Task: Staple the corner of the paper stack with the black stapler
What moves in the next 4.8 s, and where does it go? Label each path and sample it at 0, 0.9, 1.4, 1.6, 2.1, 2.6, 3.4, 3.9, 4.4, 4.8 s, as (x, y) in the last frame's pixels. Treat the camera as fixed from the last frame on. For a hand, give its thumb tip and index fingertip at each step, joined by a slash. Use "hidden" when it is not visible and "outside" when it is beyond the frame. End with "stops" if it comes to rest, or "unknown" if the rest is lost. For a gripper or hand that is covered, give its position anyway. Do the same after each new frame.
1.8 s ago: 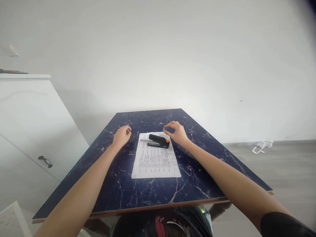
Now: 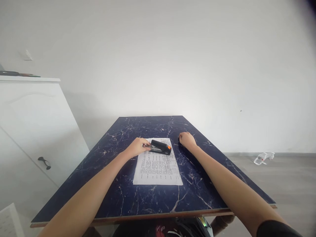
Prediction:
black stapler: (160, 147) (160, 147) (160, 147) (160, 147) (160, 147) (160, 147) (160, 147) (174, 138) (174, 144) (171, 148)
stack of printed paper: (157, 161) (157, 161) (157, 161) (157, 161) (157, 161) (157, 161) (157, 161) (161, 163) (144, 144) (143, 142)
left hand: (151, 149)/(152, 147) (149, 147)/(151, 146) (149, 148)/(150, 146) (148, 148)/(149, 146) (145, 147)/(146, 146) (143, 147)/(145, 145) (153, 148)/(153, 144) (144, 144)/(142, 145) (130, 130)/(129, 129) (127, 128)/(127, 127)
right hand: (182, 138)/(179, 138) (181, 138)/(179, 136) (181, 138)/(178, 135) (181, 138)/(178, 135) (181, 139)/(179, 135) (161, 143)/(159, 143) (156, 150)/(156, 146) (173, 138)/(172, 135) (173, 147)/(171, 144) (169, 154)/(164, 149)

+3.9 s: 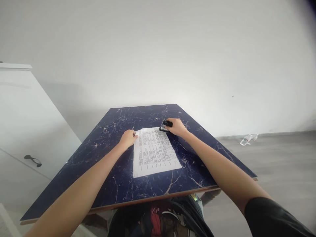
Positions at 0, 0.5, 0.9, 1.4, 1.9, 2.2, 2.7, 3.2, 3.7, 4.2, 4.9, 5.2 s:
black stapler: (167, 126) (168, 132) (164, 136) (162, 137) (163, 138) (163, 138) (163, 138) (165, 138) (166, 138) (151, 132) (181, 151) (182, 149)
stack of printed paper: (154, 151) (135, 133) (134, 132) (135, 132) (135, 132) (135, 132) (135, 132) (136, 132) (138, 139) (147, 143) (180, 154) (182, 149)
left hand: (137, 135)/(135, 136) (120, 121)/(120, 120) (118, 119)/(117, 118) (120, 120)/(118, 120) (120, 120)/(120, 119) (120, 119)/(119, 119) (120, 119)/(119, 120) (121, 120)/(121, 119) (124, 128)/(124, 126) (133, 134)/(127, 128) (132, 131)/(129, 130) (129, 128)/(127, 129)
right hand: (166, 127)/(165, 123) (166, 135)/(164, 132) (161, 142)/(157, 137) (154, 130)/(156, 135) (155, 131)/(157, 137) (157, 131)/(156, 137) (156, 131)/(154, 135) (153, 137)/(156, 138) (163, 144)/(161, 139) (150, 134)/(153, 133) (178, 155)/(180, 151) (179, 129)/(181, 128)

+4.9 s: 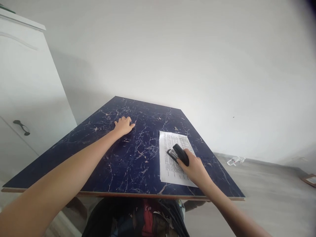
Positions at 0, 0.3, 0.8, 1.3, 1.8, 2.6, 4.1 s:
black stapler: (179, 155) (181, 154) (181, 154) (118, 144) (138, 149) (154, 144) (154, 129)
stack of printed paper: (178, 159) (180, 155) (167, 153) (116, 148) (137, 151) (155, 151) (155, 151)
left hand: (135, 124)/(131, 122) (133, 120)/(130, 121) (122, 114)/(122, 118) (117, 112)/(118, 113) (121, 112)/(124, 115) (139, 144)/(147, 134) (141, 120)/(144, 123)
right hand: (177, 159)/(179, 155) (183, 135)/(183, 134) (154, 127)/(163, 123) (118, 123)/(124, 116) (132, 133)/(128, 128) (155, 148)/(156, 145) (157, 132)/(148, 129)

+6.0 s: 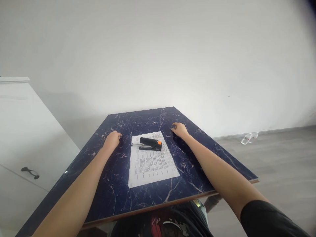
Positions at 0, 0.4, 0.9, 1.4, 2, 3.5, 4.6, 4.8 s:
left hand: (119, 137)/(122, 137) (128, 135)/(129, 135) (136, 138)/(137, 138) (139, 147)/(140, 145) (138, 143)/(140, 143) (138, 139)/(140, 138) (138, 145)/(138, 145) (138, 145)/(138, 145)

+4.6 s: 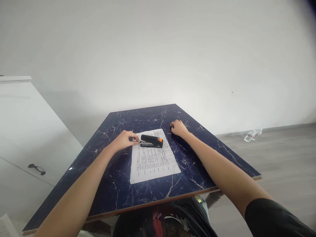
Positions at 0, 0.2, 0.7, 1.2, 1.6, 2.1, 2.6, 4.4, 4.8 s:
black stapler: (152, 141) (152, 141) (152, 141) (152, 141) (152, 141) (152, 141) (153, 141) (167, 129) (166, 132)
stack of printed paper: (153, 155) (153, 155) (153, 155) (153, 155) (153, 155) (153, 155) (153, 155) hidden (140, 145)
right hand: (173, 128)/(170, 127) (173, 128)/(170, 127) (173, 128)/(171, 126) (173, 127)/(171, 126) (173, 127)/(171, 125) (173, 127)/(171, 125) (155, 127)/(150, 131) (167, 129)/(164, 124) (165, 133)/(159, 128)

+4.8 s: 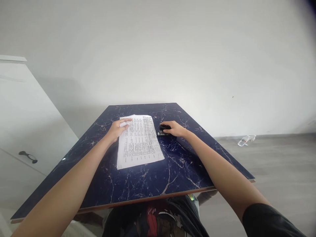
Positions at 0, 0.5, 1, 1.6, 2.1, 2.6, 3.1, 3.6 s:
black stapler: (165, 130) (161, 137) (158, 142) (158, 143) (159, 142) (163, 128) (148, 142) (180, 142)
stack of printed paper: (139, 141) (137, 141) (137, 140) (135, 138) (137, 139) (143, 144) (152, 150) (184, 149)
left hand: (132, 126)/(131, 120) (130, 126)/(130, 120) (129, 126)/(130, 121) (128, 125)/(129, 120) (127, 127)/(129, 122) (132, 131)/(133, 123) (129, 126)/(129, 123) (130, 128)/(130, 127)
right hand: (164, 130)/(159, 126) (159, 140)/(153, 137) (151, 133)/(147, 136) (144, 143)/(146, 142) (161, 150)/(159, 145) (162, 132)/(162, 132) (149, 146)/(152, 144) (179, 146)/(181, 144)

